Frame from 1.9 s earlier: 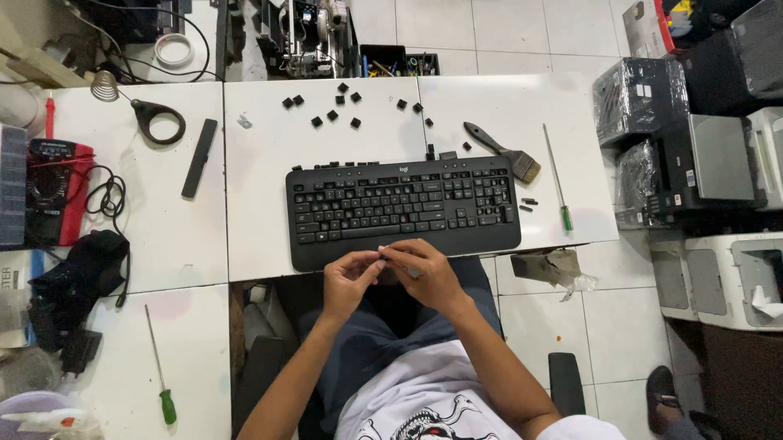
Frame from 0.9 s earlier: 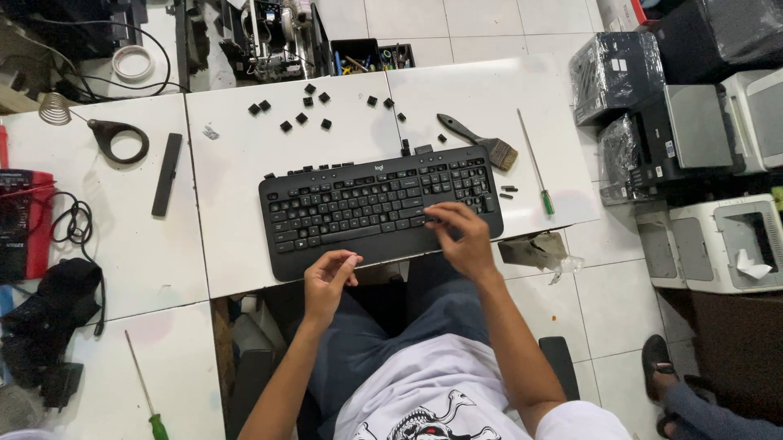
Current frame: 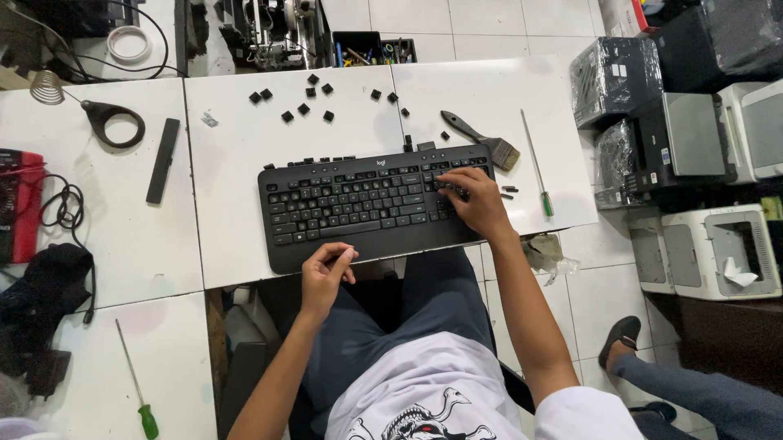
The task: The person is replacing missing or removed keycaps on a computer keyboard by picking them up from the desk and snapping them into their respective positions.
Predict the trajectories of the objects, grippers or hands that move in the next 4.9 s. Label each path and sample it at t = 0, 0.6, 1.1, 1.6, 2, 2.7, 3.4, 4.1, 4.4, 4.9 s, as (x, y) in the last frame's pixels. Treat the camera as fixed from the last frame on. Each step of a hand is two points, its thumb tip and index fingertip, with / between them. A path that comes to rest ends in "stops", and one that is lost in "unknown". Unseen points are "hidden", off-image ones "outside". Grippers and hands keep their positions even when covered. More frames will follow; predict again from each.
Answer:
black keycap: (376, 94) (376, 94) (376, 94) (376, 94) (376, 94) (369, 134) (361, 184) (351, 253) (350, 252) (401, 257)
left hand: (350, 252)/(352, 248) (351, 252)/(352, 248) (352, 251)/(353, 247) (353, 251)/(355, 247) (352, 250)/(353, 246) (355, 253)/(356, 248) (353, 251)/(356, 246) (355, 252)/(345, 236) (343, 249)/(347, 243) (327, 245)/(343, 248)
right hand: (442, 190)/(438, 178) (431, 189)/(427, 184) (433, 194)/(430, 191) (409, 214)/(427, 182) (411, 206)/(426, 179) (377, 108)/(367, 92) (362, 184)/(358, 172) (353, 266)/(344, 246) (357, 257)/(351, 244) (393, 264)/(408, 244)

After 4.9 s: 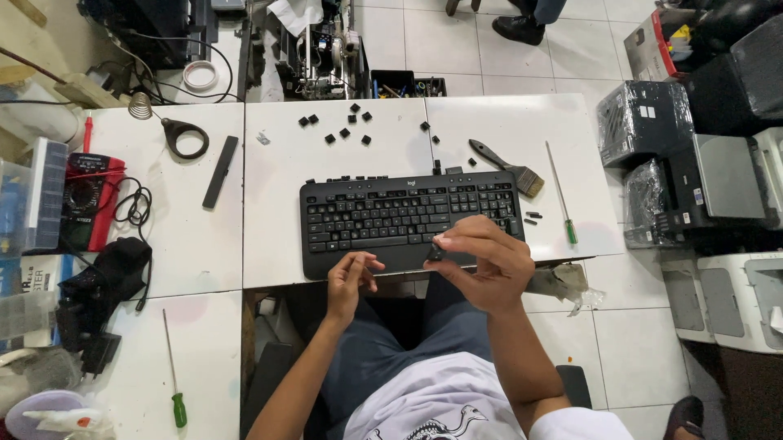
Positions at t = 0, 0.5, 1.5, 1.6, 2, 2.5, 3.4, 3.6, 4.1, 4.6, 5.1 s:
black keycap: (436, 252) (395, 256) (418, 196) (417, 197) (417, 198) (418, 197) (415, 200) hidden hidden hidden hidden
black keycap: (366, 139) (366, 139) (366, 139) (366, 139) (366, 139) (366, 139) (366, 139) (366, 139) (364, 144) (395, 222) (384, 256)
left hand: (360, 254)/(374, 259) (369, 258)/(378, 257) (381, 260)/(389, 254) stops
right hand: (427, 262)/(442, 242) (393, 263)/(394, 247) (418, 201)/(415, 193) (419, 200)/(414, 193) (418, 202)/(415, 196) (419, 201)/(416, 194) (423, 202)/(417, 204) (390, 160)/(387, 155) (360, 149)/(358, 136) (400, 220)/(390, 211) (390, 253)/(386, 245)

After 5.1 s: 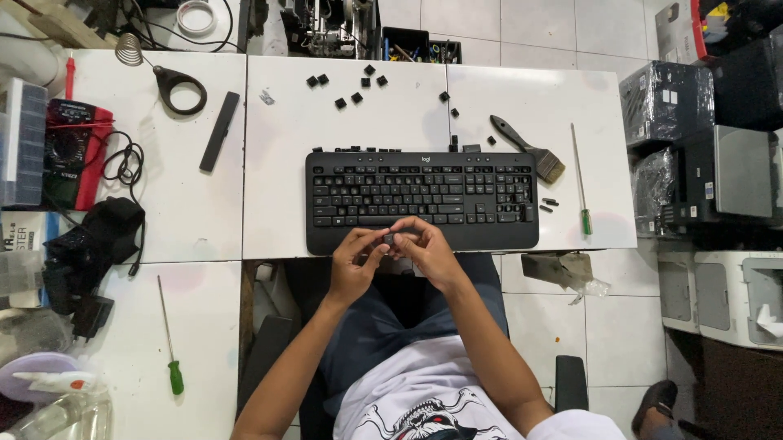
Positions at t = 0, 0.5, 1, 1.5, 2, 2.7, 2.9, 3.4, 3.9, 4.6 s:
black keycap: (389, 238) (390, 242) (391, 242) (392, 241) (394, 242) (430, 178) (423, 179) (424, 178) (464, 140) (463, 135)
right hand: (395, 235)/(392, 226) (391, 250)/(391, 233) (396, 249)/(391, 235) (397, 250)/(393, 233) (396, 251)/(392, 235) (430, 183)/(427, 168) (423, 184)/(419, 172) (423, 184)/(420, 171) (461, 145)/(462, 134) (443, 100)/(442, 85)

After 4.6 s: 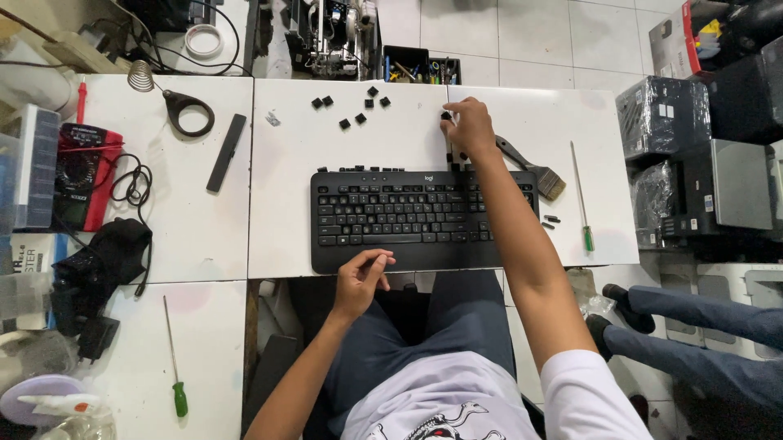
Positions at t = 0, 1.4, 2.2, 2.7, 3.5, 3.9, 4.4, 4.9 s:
black keycap: (445, 115) (380, 254) (380, 246) stops
left hand: (383, 258)/(391, 254) (377, 254)/(375, 244) stops
right hand: (445, 121)/(445, 107) (384, 257)/(377, 246) stops

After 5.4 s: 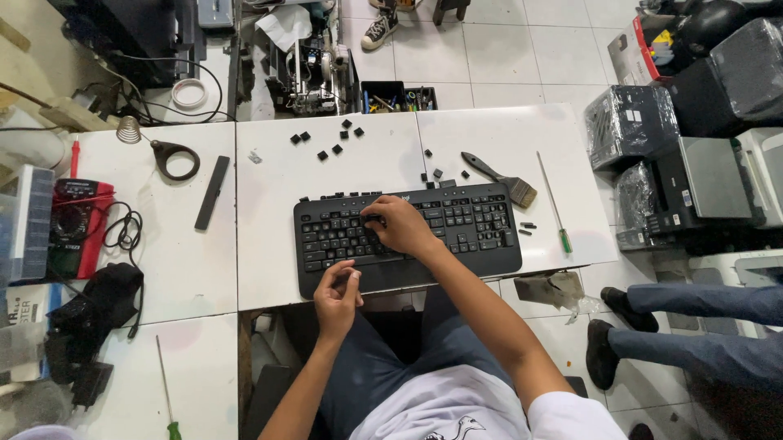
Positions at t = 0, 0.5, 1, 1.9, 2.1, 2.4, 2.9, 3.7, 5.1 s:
black keycap: (295, 139) (295, 139) (295, 139) (294, 149) (294, 151) (294, 154) (327, 223) (337, 260) (328, 249)
left hand: (355, 274)/(353, 261) (354, 275)/(352, 262) (355, 276)/(353, 264) (357, 279)/(359, 270) (352, 275)/(356, 266) (351, 272)/(356, 263) (323, 264)/(318, 248) (337, 265)/(334, 254) (325, 271)/(323, 257)
right hand: (369, 224)/(362, 213) (357, 227)/(355, 221) (358, 223)/(360, 221) (309, 160)/(284, 137) (304, 152)/(293, 148) (302, 165)/(296, 162) (331, 225)/(326, 215) (349, 270)/(336, 257) (330, 258)/(329, 258)

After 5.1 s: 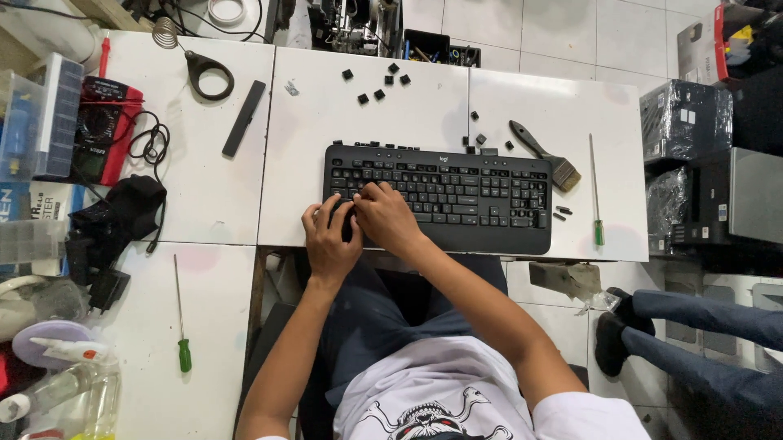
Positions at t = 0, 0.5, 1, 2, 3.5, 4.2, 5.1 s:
black keycap: (362, 98) (362, 98) (368, 98) (430, 204) (387, 192) hidden hidden
black keycap: (379, 94) (379, 94) (379, 94) (379, 94) (379, 94) (396, 111) (421, 197)
left hand: (350, 221)/(351, 207) (356, 221)/(355, 208) (371, 114)/(371, 97) (418, 215)/(417, 196) (360, 128)/(360, 119) (394, 106)/(399, 113) (421, 192)/(424, 187)
right hand: (357, 209)/(356, 209) (363, 218)/(361, 208) (399, 190)/(392, 183) (424, 233)/(434, 205) (386, 201)/(384, 205) (409, 190)/(410, 177) (418, 205)/(421, 191)

